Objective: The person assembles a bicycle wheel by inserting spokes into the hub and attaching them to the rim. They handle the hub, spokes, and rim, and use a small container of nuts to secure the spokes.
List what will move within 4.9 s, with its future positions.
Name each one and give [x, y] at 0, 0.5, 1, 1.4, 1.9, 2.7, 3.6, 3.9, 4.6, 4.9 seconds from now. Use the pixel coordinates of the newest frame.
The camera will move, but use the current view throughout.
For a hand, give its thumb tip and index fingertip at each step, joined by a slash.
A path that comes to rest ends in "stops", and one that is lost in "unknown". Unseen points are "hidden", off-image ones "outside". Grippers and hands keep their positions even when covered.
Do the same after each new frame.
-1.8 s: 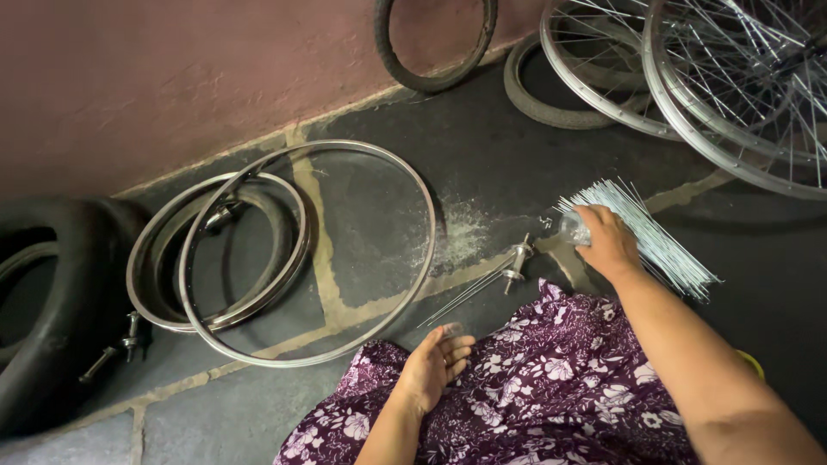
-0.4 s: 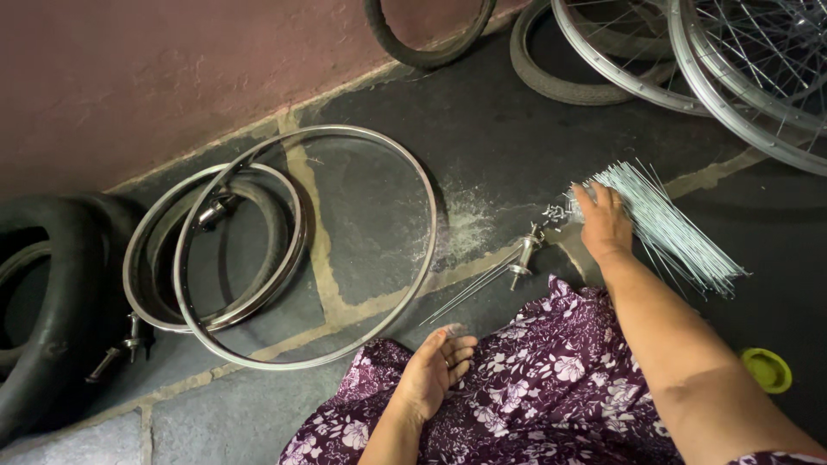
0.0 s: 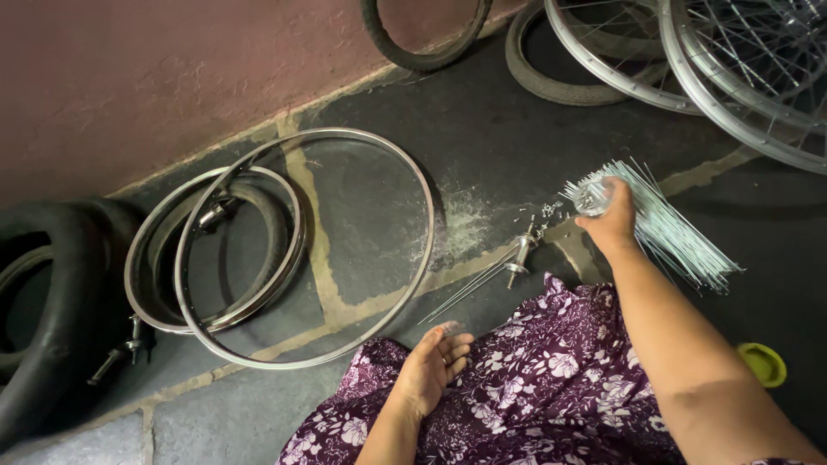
small clear container of nuts: [592, 196] [730, 208] [806, 269] outside stops
metal wheel hub with spokes: [521, 254] [521, 254] [521, 254] [519, 262] [517, 254] [486, 276] [517, 411] [488, 384] [424, 325] [425, 325]
left hand: [438, 327]/[456, 326] [435, 328]/[449, 326] [435, 328]/[449, 324] [432, 329]/[443, 326] [438, 327]/[449, 323] [501, 333]/[483, 307] [541, 419]/[549, 397] [497, 385]/[506, 367] [424, 326]/[418, 300] [429, 324]/[419, 299]
right hand: [570, 213]/[603, 166] [681, 210]/[759, 189] unknown

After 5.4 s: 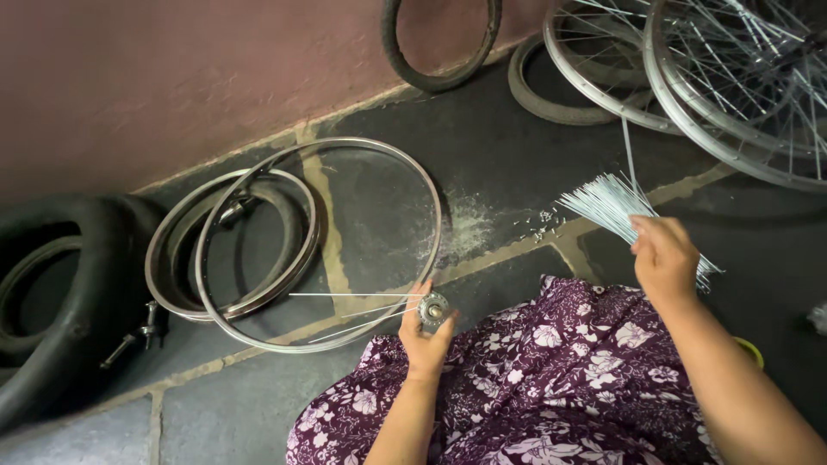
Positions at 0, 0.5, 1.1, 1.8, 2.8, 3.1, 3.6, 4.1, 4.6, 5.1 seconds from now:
thin metal spoke: [634, 194] [569, 375] [526, 391] [485, 341] hidden hidden hidden hidden hidden hidden
thin metal spoke: hidden hidden hidden hidden hidden hidden [705, 215] [629, 365] [563, 381] [556, 374]
left hand: [450, 314]/[427, 285] [457, 323]/[431, 287] [458, 320]/[433, 286] [467, 325]/[444, 288] [443, 315]/[415, 285] [445, 315]/[416, 283] [457, 325]/[423, 288] [455, 324]/[429, 289] [457, 326]/[436, 292] [461, 327]/[441, 293]
right hand: [643, 226]/[632, 216] [542, 373]/[544, 353] [507, 392]/[503, 372] [494, 376]/[494, 356] [641, 243]/[653, 233] [647, 228]/[653, 228] [716, 242]/[719, 238] [615, 368]/[601, 343] [557, 389]/[551, 375] [547, 385]/[542, 369]

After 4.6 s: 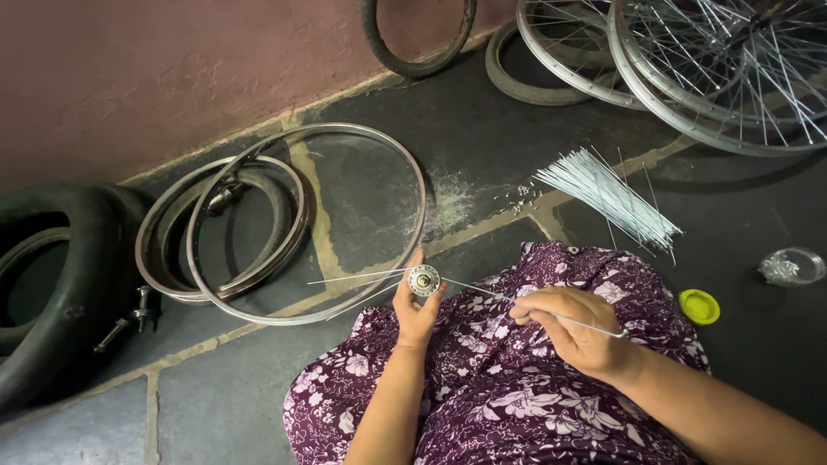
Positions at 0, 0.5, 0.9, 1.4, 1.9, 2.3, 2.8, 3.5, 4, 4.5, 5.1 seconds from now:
thin metal spoke: [532, 309] [527, 305] [529, 304] [528, 310] [526, 313] [373, 282] hidden hidden hidden hidden hidden
thin metal spoke: hidden hidden hidden hidden hidden hidden hidden hidden [615, 248] [535, 312] [513, 302]
right hand: [527, 317]/[521, 304] [519, 316]/[514, 302] [522, 307]/[517, 297] [521, 316]/[517, 306] [515, 319]/[511, 307] [453, 285]/[448, 267] [601, 218]/[610, 207] [616, 220]/[619, 208] [623, 276]/[614, 253] [562, 314]/[560, 308] [526, 305]/[526, 298]

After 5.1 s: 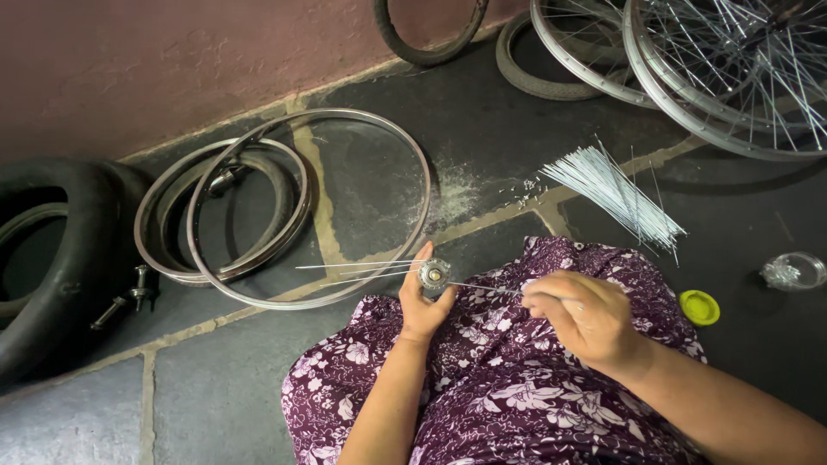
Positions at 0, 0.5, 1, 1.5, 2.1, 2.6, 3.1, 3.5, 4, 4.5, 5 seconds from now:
thin metal spoke: hidden hidden hidden hidden [689, 223] [529, 302] [519, 303] [517, 303] hidden hidden hidden
right hand: [527, 295]/[527, 288] [514, 230]/[512, 197] [614, 216]/[627, 206] [620, 207]/[634, 203] [767, 223]/[740, 224] [597, 306]/[596, 292] [582, 315]/[584, 294] [563, 313]/[564, 296] [539, 220]/[534, 194] [606, 230]/[624, 220] [624, 227]/[633, 226]

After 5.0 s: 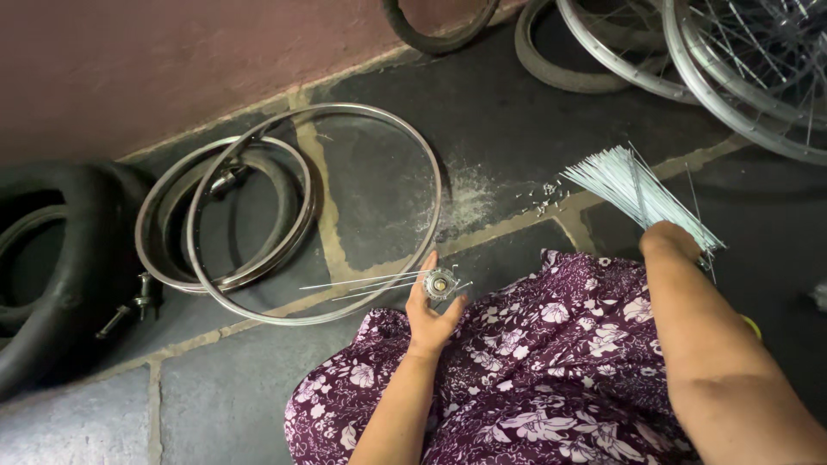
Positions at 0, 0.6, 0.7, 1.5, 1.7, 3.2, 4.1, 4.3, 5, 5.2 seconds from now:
thin metal spoke: hidden [597, 213] [576, 271] [518, 310] [478, 307] hidden hidden hidden hidden hidden
left hand: [461, 297]/[433, 257] [462, 293]/[432, 256] [463, 291]/[432, 256] [468, 293]/[440, 259] [471, 296]/[444, 261] [466, 292]/[440, 259] [474, 305]/[452, 273] stops
right hand: [652, 232]/[662, 230] [686, 247]/[685, 246] [695, 276]/[690, 274] [594, 315]/[570, 308] [521, 303]/[505, 295] [680, 240]/[694, 233] [627, 338]/[609, 322] [631, 346]/[615, 328] [622, 339]/[611, 325] [620, 341]/[608, 325]

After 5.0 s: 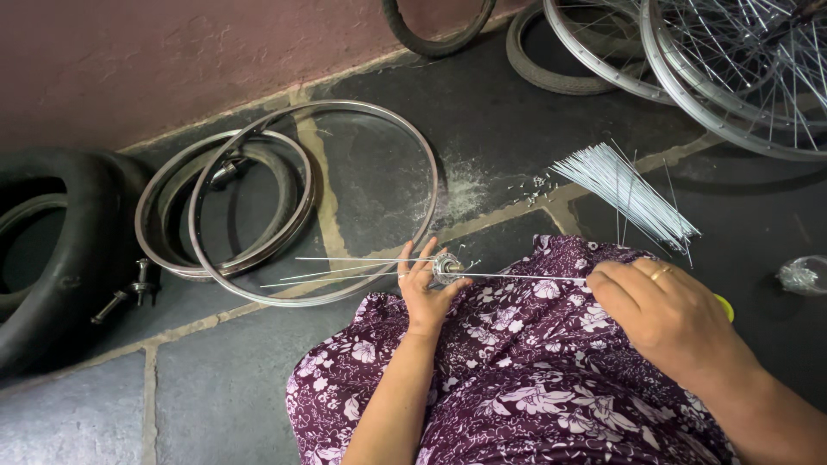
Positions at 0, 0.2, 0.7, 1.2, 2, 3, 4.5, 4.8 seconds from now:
metal wheel hub with spokes: [447, 269] [447, 268] [450, 270] [448, 268] [510, 295] [616, 198] [553, 200] [540, 206]
large bare metal rim: [313, 203] [313, 203] [313, 203] [313, 203] [313, 203] [313, 203] [376, 125] [410, 143]
thin metal spoke: [523, 276] [522, 277] [505, 274] hidden hidden hidden hidden hidden
left hand: [470, 282]/[448, 252] [469, 283]/[448, 252] [471, 284]/[452, 256] [471, 284]/[449, 253] [528, 317]/[528, 282] [327, 281]/[314, 279] [453, 223]/[385, 187] [460, 126]/[373, 43]
right hand: [607, 292]/[597, 278] [606, 293]/[595, 278] [574, 285]/[560, 270] [504, 268]/[494, 243] [520, 244]/[507, 232] [685, 179]/[680, 160] [579, 175]/[570, 161] [553, 182]/[545, 167]

